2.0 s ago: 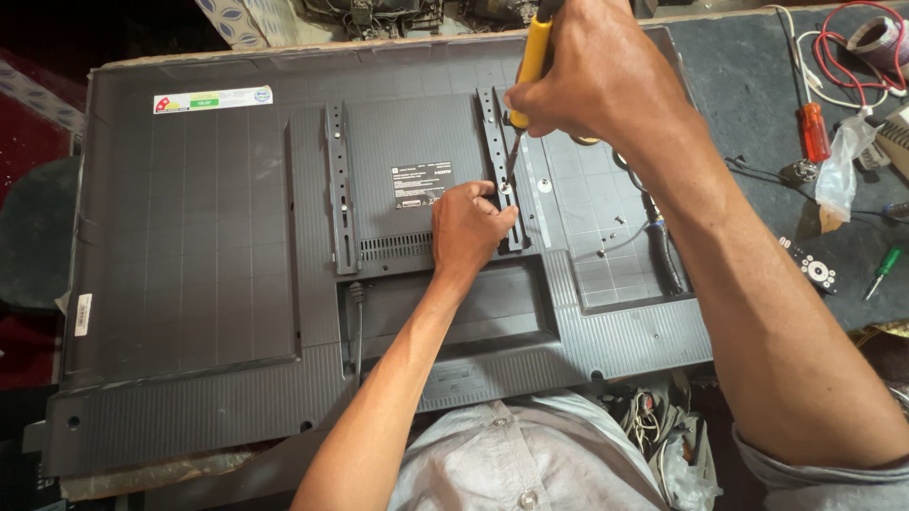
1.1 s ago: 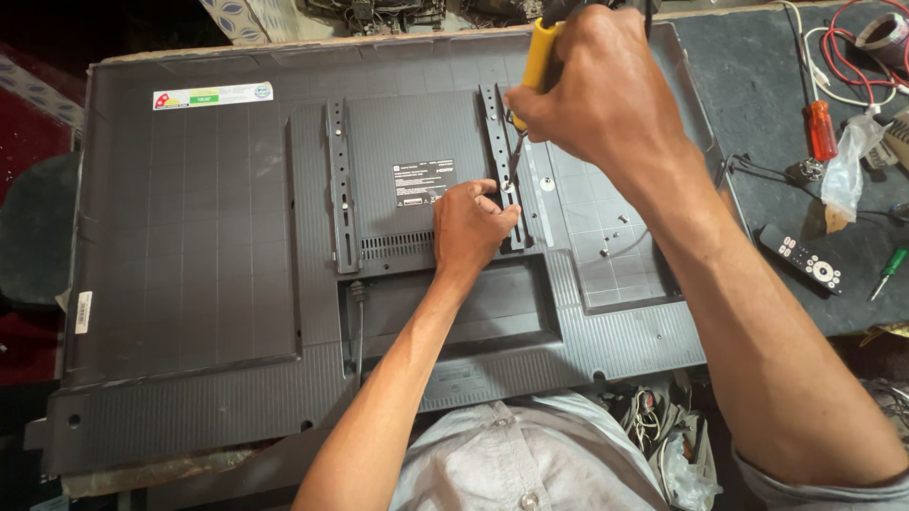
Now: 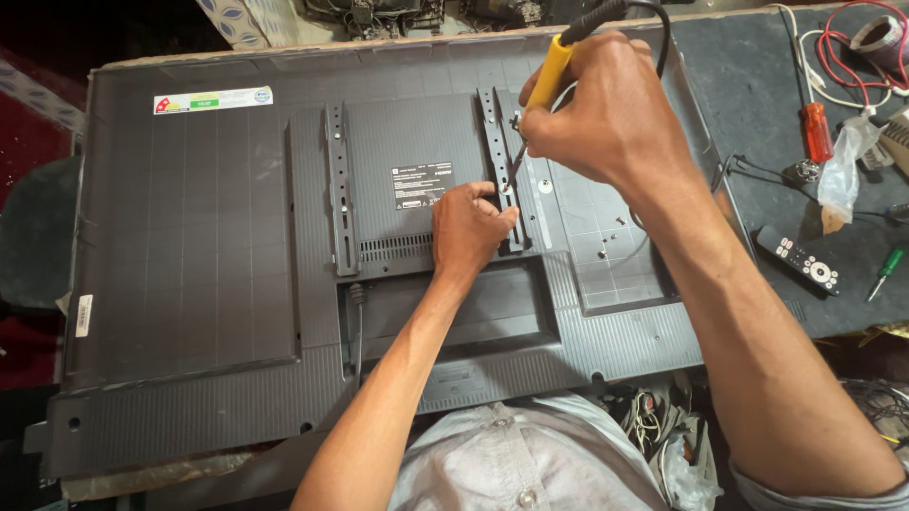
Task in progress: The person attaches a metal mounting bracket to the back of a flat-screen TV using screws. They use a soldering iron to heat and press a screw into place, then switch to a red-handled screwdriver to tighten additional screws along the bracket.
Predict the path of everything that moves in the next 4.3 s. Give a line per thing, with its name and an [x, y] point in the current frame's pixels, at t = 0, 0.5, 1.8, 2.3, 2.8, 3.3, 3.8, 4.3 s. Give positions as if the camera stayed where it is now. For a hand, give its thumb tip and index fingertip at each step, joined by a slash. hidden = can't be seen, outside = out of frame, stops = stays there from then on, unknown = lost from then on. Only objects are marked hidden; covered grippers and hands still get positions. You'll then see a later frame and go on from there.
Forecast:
yellow-handled soldering iron: [541, 92] [538, 92] [538, 99] [537, 89] [542, 85] [550, 96] outside [772, 132]
left hand: [514, 210]/[495, 190] [515, 210]/[496, 189] [514, 210]/[493, 189] [515, 210]/[494, 190] [514, 210]/[493, 189] [511, 212]/[495, 195] [495, 222]/[476, 203] [468, 236]/[449, 216]
right hand: [537, 105]/[534, 100] [530, 107]/[543, 103] [521, 111]/[522, 100] [521, 110]/[536, 102] [521, 100]/[555, 104] [532, 111]/[553, 105] outside [788, 129]/[752, 117]

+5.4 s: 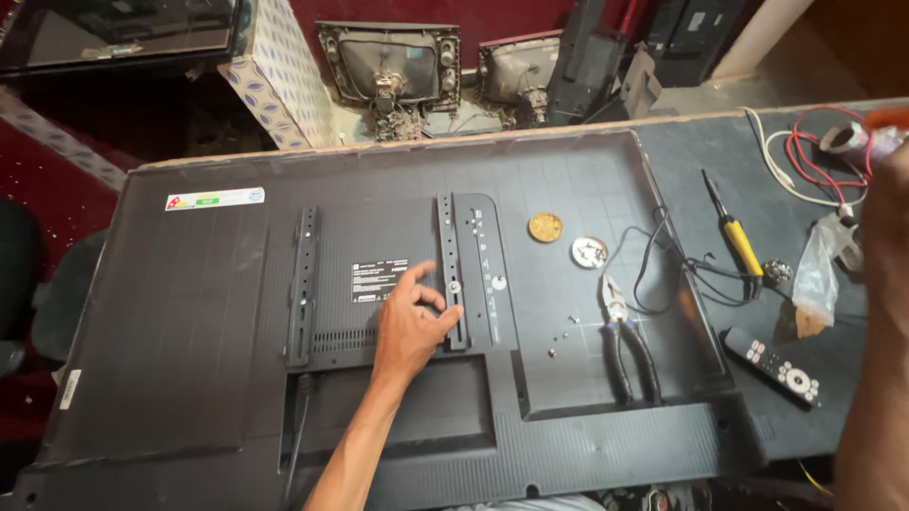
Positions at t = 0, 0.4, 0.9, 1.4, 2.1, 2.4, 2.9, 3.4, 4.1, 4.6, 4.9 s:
red-handled screwdriver: [627, 214] [523, 213] [475, 210] [459, 217] [448, 206] [448, 202] [445, 195] [432, 199] [433, 203] [436, 201] [441, 202]
left hand: [458, 311]/[433, 267] [470, 308]/[456, 252] [475, 305]/[472, 260] [476, 304]/[472, 263] [478, 303]/[465, 252] [478, 303]/[465, 253] [476, 300]/[457, 246] [474, 300]/[458, 248] [475, 297]/[462, 263] stops

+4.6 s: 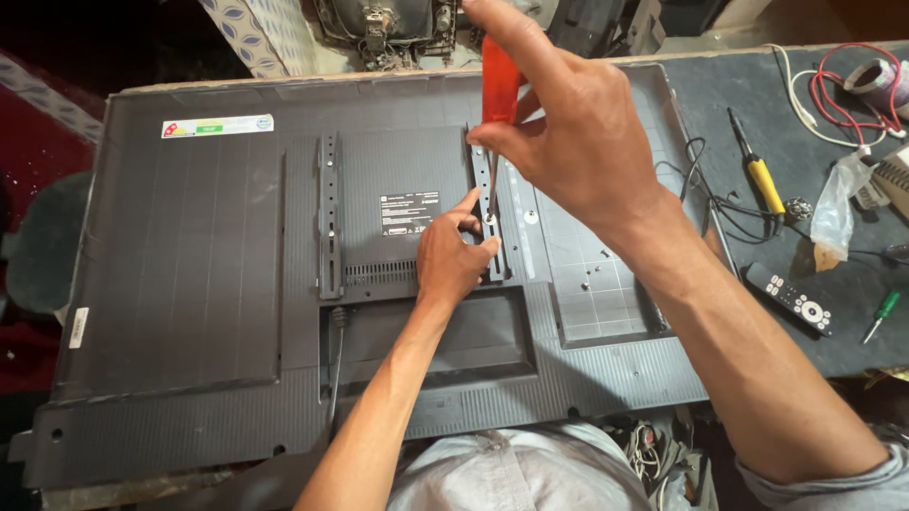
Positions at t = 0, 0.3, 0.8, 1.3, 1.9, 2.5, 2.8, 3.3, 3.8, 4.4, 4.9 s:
red-handled screwdriver: [498, 114] [504, 114] [499, 115] [503, 115] [504, 110] [506, 111] [503, 115] [479, 114] [328, 116] [323, 144] [303, 48]
left hand: [496, 239]/[483, 205] [496, 238]/[481, 208] [496, 241]/[482, 198] [496, 239]/[483, 208] [493, 240]/[483, 222] [493, 241]/[480, 196] [491, 244]/[474, 190] [475, 244]/[452, 192] [447, 251]/[416, 217] [411, 265]/[383, 224] [427, 246]/[400, 228]
right hand: [474, 141]/[479, 8] [477, 138]/[482, 6] [480, 135]/[481, 4] [479, 138]/[485, 7] [486, 126]/[488, 1] [484, 132]/[492, 7] [490, 133]/[496, 7] [467, 131]/[442, 10] [341, 89]/[318, 73] [308, 61]/[282, 15] [358, 99]/outside

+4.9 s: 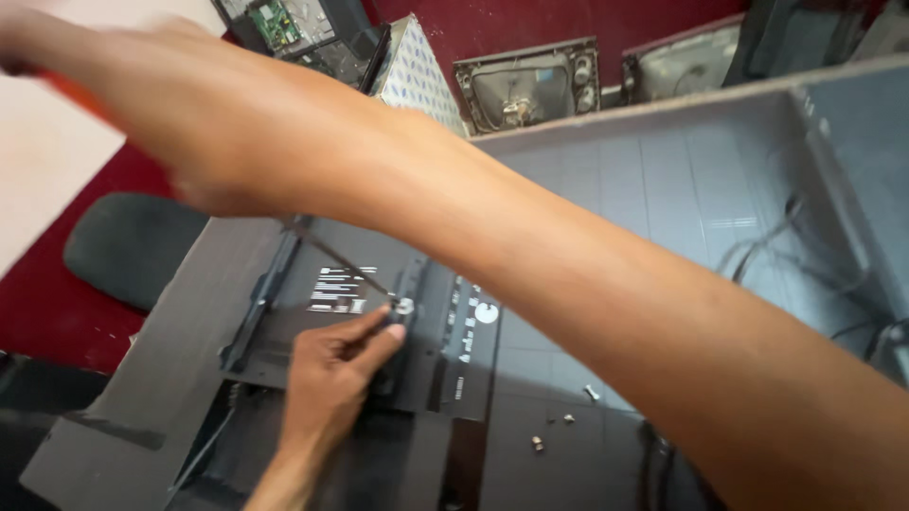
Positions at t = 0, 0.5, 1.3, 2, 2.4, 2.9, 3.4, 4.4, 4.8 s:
red-handled screwdriver: [99, 111] [284, 148] [315, 170] [326, 169] [334, 167] [322, 167] [304, 160] [329, 174] [302, 161]
left hand: [397, 331]/[388, 306] [474, 334]/[464, 310] [491, 337]/[483, 310] stops
right hand: [214, 160]/[36, 57] [294, 188]/[187, 58] [337, 201]/[260, 41] [331, 200]/[270, 38] [344, 204]/[273, 30] [335, 195]/[245, 40] [331, 185]/[229, 22] [343, 198]/[261, 43] [323, 196]/[218, 32]

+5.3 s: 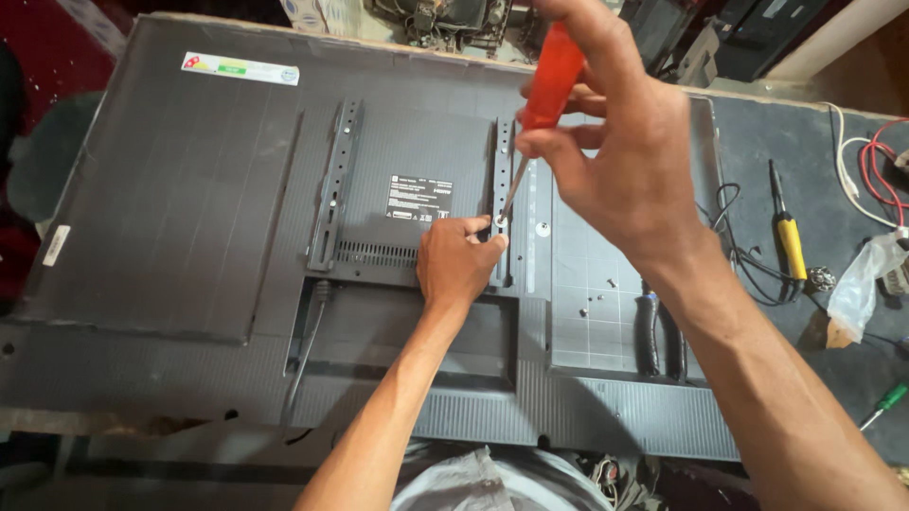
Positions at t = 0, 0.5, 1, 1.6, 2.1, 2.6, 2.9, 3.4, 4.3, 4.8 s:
yellow-handled soldering iron: [787, 230] [787, 230] [787, 230] [787, 230] [787, 230] [787, 230] [787, 230] [787, 230] [768, 228] [897, 188]
red-handled screwdriver: [538, 118] [537, 115] [536, 121] [545, 119] [545, 113] [545, 129] [746, 113] [867, 217] [837, 229] [837, 229]
left hand: [502, 241]/[486, 219] [501, 238]/[485, 217] [500, 240]/[483, 219] [500, 240]/[486, 220] [499, 239]/[489, 222] [496, 239]/[479, 218] [487, 238]/[472, 217] [452, 241]/[438, 214] [434, 242]/[429, 238] [446, 243]/[443, 240]
right hand: [511, 129]/[547, 2] [512, 134]/[549, 8] [512, 134]/[556, 17] [532, 119]/[569, 6] [513, 128]/[568, 7] [492, 152]/[538, 10] [680, 140]/[839, 87] [844, 226]/[851, 226] [732, 254]/[755, 254] [846, 220]/[853, 219]

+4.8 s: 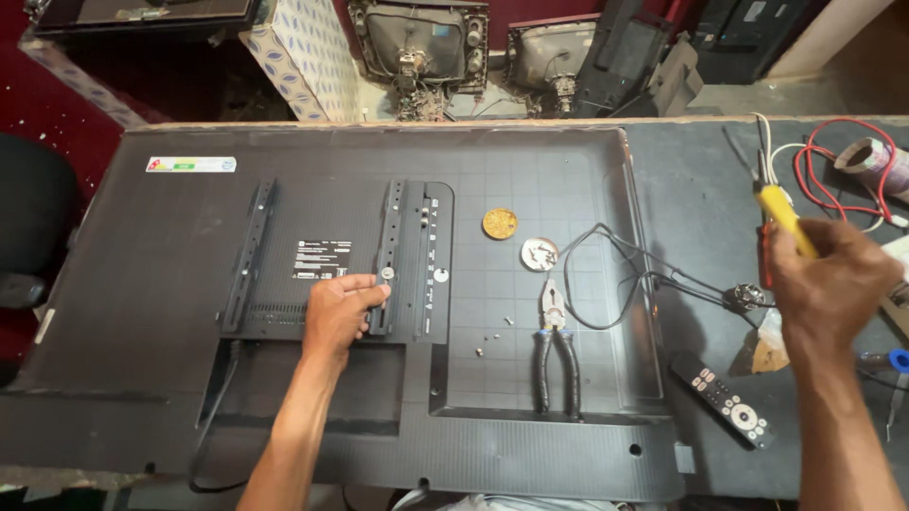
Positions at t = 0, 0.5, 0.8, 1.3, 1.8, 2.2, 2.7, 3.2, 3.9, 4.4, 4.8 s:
yellow-handled soldering iron: [775, 203] [534, 218] [503, 216] [500, 215] [365, 233] [275, 240] [273, 237] [283, 239] [299, 216] [272, 227] [274, 223]
left hand: [385, 289]/[386, 286] [412, 291]/[408, 295] [424, 295]/[424, 299] [428, 298]/[428, 300] [431, 298]/[425, 314] stops
right hand: [784, 231]/[796, 228] [609, 234]/[614, 208] [592, 228]/[600, 208] [591, 232]/[601, 210] [545, 260]/[541, 235] [476, 257]/[471, 229] [464, 251]/[451, 229] [482, 249]/[466, 237] [466, 177]/[445, 188] [431, 213]/[450, 200] [442, 219]/[471, 193]

